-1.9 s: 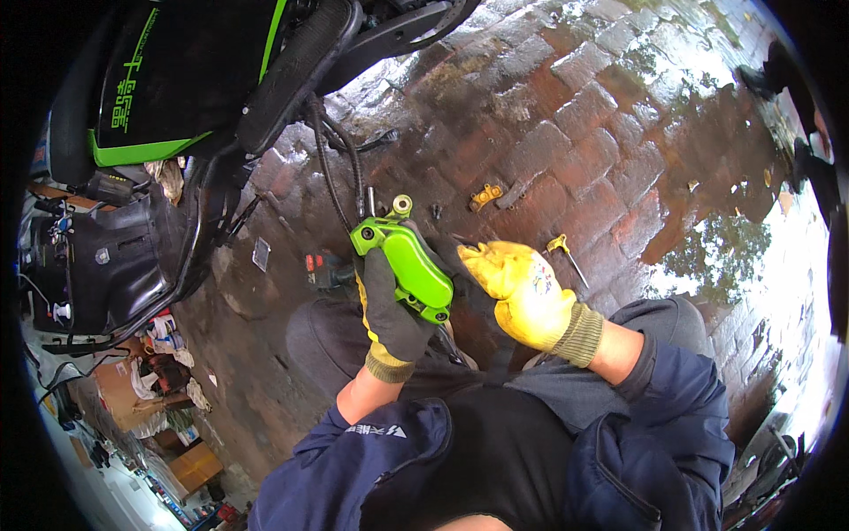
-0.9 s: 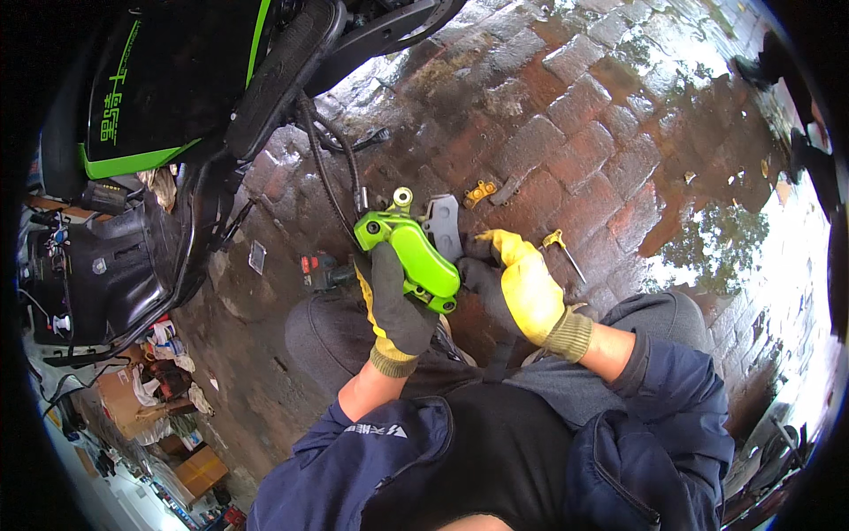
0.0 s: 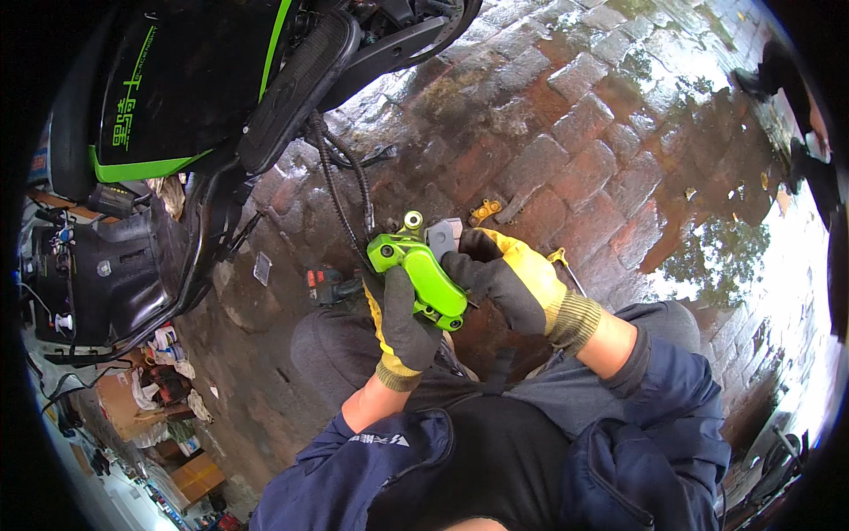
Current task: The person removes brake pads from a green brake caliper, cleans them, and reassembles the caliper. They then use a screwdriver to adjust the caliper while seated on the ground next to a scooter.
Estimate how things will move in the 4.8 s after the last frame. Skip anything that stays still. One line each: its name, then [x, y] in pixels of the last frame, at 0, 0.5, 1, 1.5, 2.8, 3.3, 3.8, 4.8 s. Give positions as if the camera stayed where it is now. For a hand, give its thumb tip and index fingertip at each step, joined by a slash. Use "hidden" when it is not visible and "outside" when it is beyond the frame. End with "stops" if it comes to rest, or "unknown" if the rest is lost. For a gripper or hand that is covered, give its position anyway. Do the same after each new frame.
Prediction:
green brake caliper: [423, 276] [438, 254] [428, 204] [421, 204] stops
brake pads with spring clip: [444, 238] [504, 202] [502, 194] [484, 206] [473, 204] [475, 203] [478, 211] [471, 196]
left hand: [386, 268]/[400, 243] [447, 253]/[418, 232] [423, 203]/[411, 194] [450, 198]/[473, 187] [443, 195]/[466, 182] [443, 202]/[469, 195] [449, 201]/[472, 192] [444, 187]/[469, 177]
right hand: [449, 257]/[442, 246] [514, 212]/[505, 205] [509, 201]/[500, 196] [493, 210]/[493, 202] [488, 204]/[489, 198] [488, 213]/[498, 201] [494, 218]/[500, 202] [483, 216]/[482, 193]

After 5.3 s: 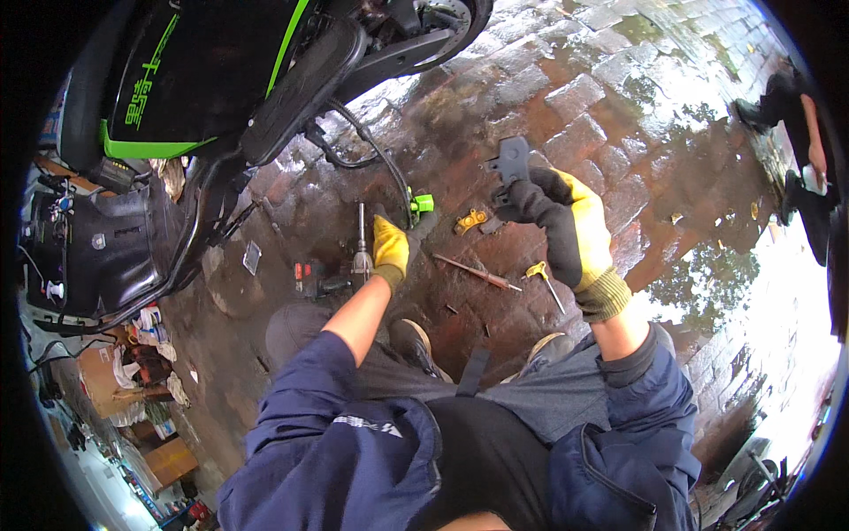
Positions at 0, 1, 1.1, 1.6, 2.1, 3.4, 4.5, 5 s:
green brake caliper: [419, 207] [404, 276] [404, 276] [404, 284] [406, 282] [412, 277] [416, 270] [426, 254]
brake pads with spring clip: [512, 167] [442, 242] [433, 247] [424, 258] [417, 260] [421, 251] [428, 245] [444, 232]
left hand: [416, 210]/[400, 200] [353, 259]/[396, 243] [372, 263]/[402, 244] [359, 253]/[391, 244] [350, 251]/[405, 247] [378, 244]/[401, 250] [358, 233]/[418, 231] [374, 232]/[428, 221]
right hand: [513, 192]/[508, 180] [465, 265]/[463, 234] [454, 271]/[452, 239] [442, 277]/[444, 252] [433, 282]/[437, 263] [446, 286]/[428, 274] [451, 268]/[447, 232] [427, 287]/[455, 222]

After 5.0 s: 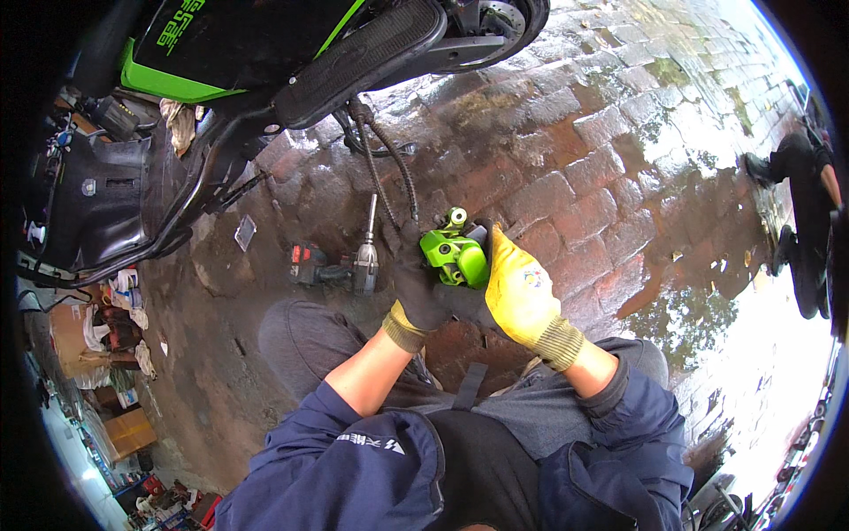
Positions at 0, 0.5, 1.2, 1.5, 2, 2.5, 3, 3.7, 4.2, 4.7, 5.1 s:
green brake caliper: [455, 255] [459, 253] [460, 268] [462, 268] [462, 268] [417, 287] [437, 269] [454, 253] [437, 262] [430, 263] [427, 263]
brake pads with spring clip: [476, 235] [479, 234] hidden hidden hidden [429, 266] [456, 258] [455, 253] [436, 261] stops
left hand: [404, 223]/[462, 221] [411, 226]/[466, 225] [427, 234]/[460, 225] [413, 233]/[457, 224] [412, 230]/[455, 224] [377, 252]/[420, 238] [375, 243]/[425, 236] [414, 227]/[439, 213] [410, 238]/[429, 217] [406, 243]/[424, 219] [412, 245]/[424, 221]
right hand: [450, 289]/[486, 227] [450, 288]/[489, 227] [481, 240]/[481, 227] [484, 243]/[478, 225] [486, 250]/[483, 229] [452, 281]/[471, 238] [455, 301]/[463, 259] [471, 281]/[484, 230] [463, 308]/[462, 261] [454, 321]/[448, 270] [452, 321]/[446, 272]

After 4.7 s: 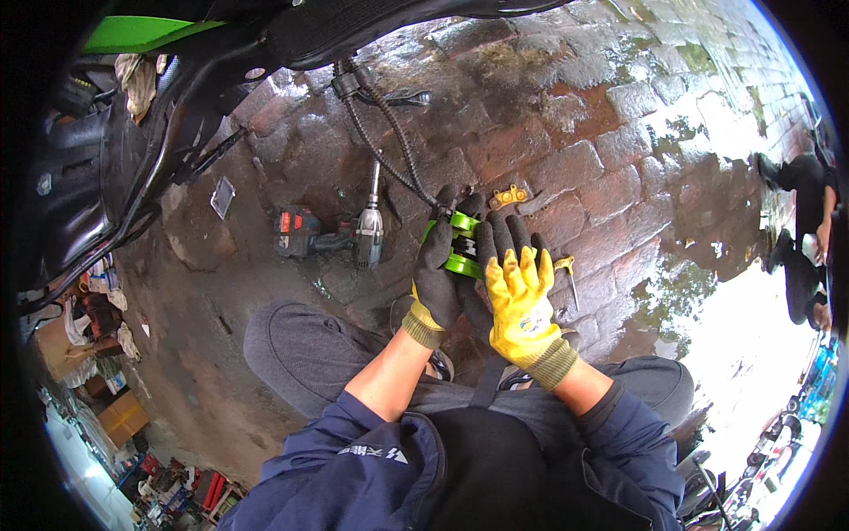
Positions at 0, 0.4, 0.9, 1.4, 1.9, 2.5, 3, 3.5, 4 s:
green brake caliper: [462, 244] [461, 247] [471, 265] [484, 262] [481, 255] [478, 258] [477, 257] [461, 255] [424, 238]
brake pads with spring clip: [463, 246] [467, 250] [477, 272] [482, 269] [480, 259] [468, 261] [480, 248] hidden hidden
left hand: [439, 223]/[455, 191] [449, 228]/[456, 193] [432, 243]/[453, 221] [437, 238]/[463, 219] [427, 224]/[458, 199] [420, 218]/[477, 190] [445, 235]/[467, 215] [435, 234]/[442, 220] [423, 228]/[433, 210]
right hand: [482, 307]/[484, 254] [483, 310]/[484, 259] [507, 299]/[514, 251] [527, 277]/[536, 236] [520, 276]/[503, 244] [541, 279]/[514, 249] [491, 299]/[516, 235] [485, 293]/[493, 239] [460, 283]/[460, 235]

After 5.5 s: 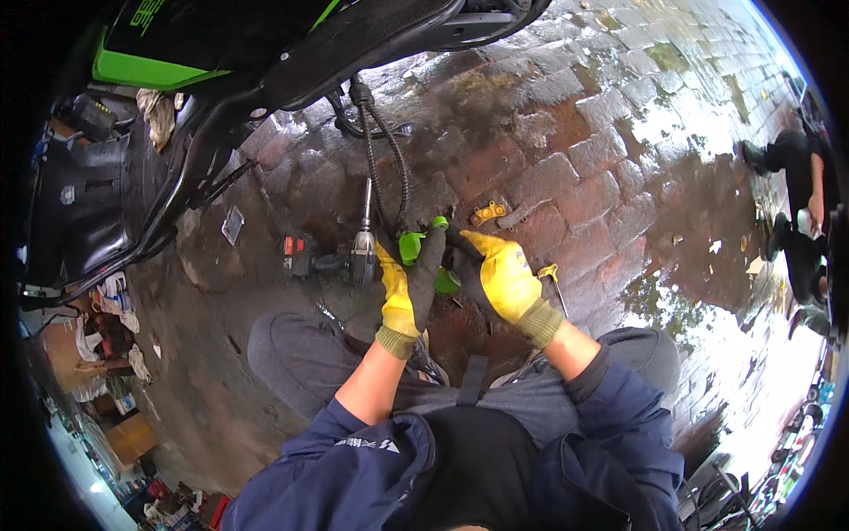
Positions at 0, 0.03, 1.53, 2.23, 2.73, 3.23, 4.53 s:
green brake caliper: [430, 255] [429, 255] [496, 265] [504, 264] [499, 260] [508, 251] [543, 217]
brake pads with spring clip: hidden hidden [499, 248] hidden hidden hidden [540, 195]
left hand: [412, 247]/[413, 218] [413, 250]/[416, 219] [499, 272]/[502, 209] [497, 210]/[522, 219] [496, 214]/[508, 223] [500, 208]/[512, 217] [540, 241]/[523, 144]
right hand: [457, 252]/[456, 233] [458, 250]/[457, 231] [527, 206]/[514, 198] [538, 215]/[529, 202] [531, 222]/[525, 210] [543, 205]/[529, 198] [548, 290]/[569, 230]

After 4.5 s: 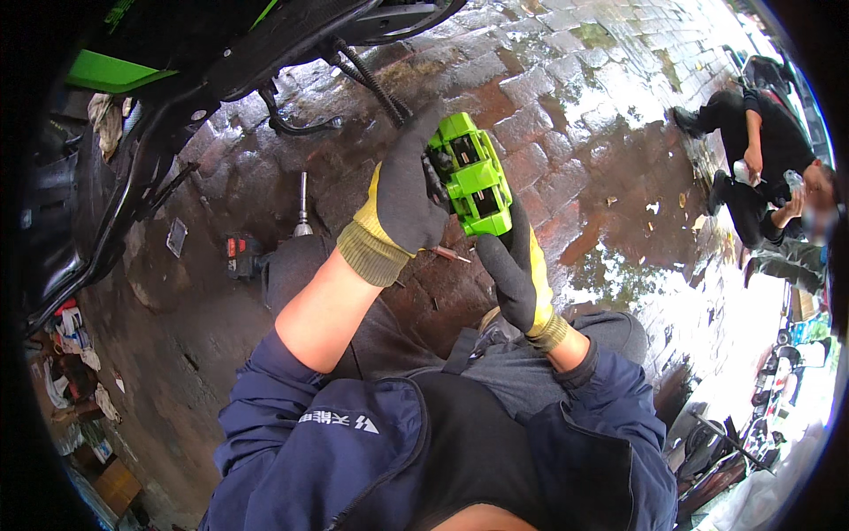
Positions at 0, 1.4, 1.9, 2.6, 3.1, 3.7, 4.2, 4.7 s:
brake pads with spring clip: [467, 154] [473, 157] [475, 159] [473, 158] [468, 157] [459, 164] stops
left hand: [472, 196]/[448, 110] [445, 116]/[470, 131] [451, 126]/[478, 130] [447, 120]/[481, 133] [439, 119]/[477, 129] [426, 122]/[462, 134] [450, 169]/[462, 138] [448, 183]/[452, 124]
right hand: [485, 240]/[499, 186] [491, 227]/[486, 182] [491, 233]/[488, 185] [490, 235]/[491, 184] [487, 238]/[491, 182] [478, 247]/[480, 182] [480, 248]/[472, 185] [468, 225]/[462, 187]

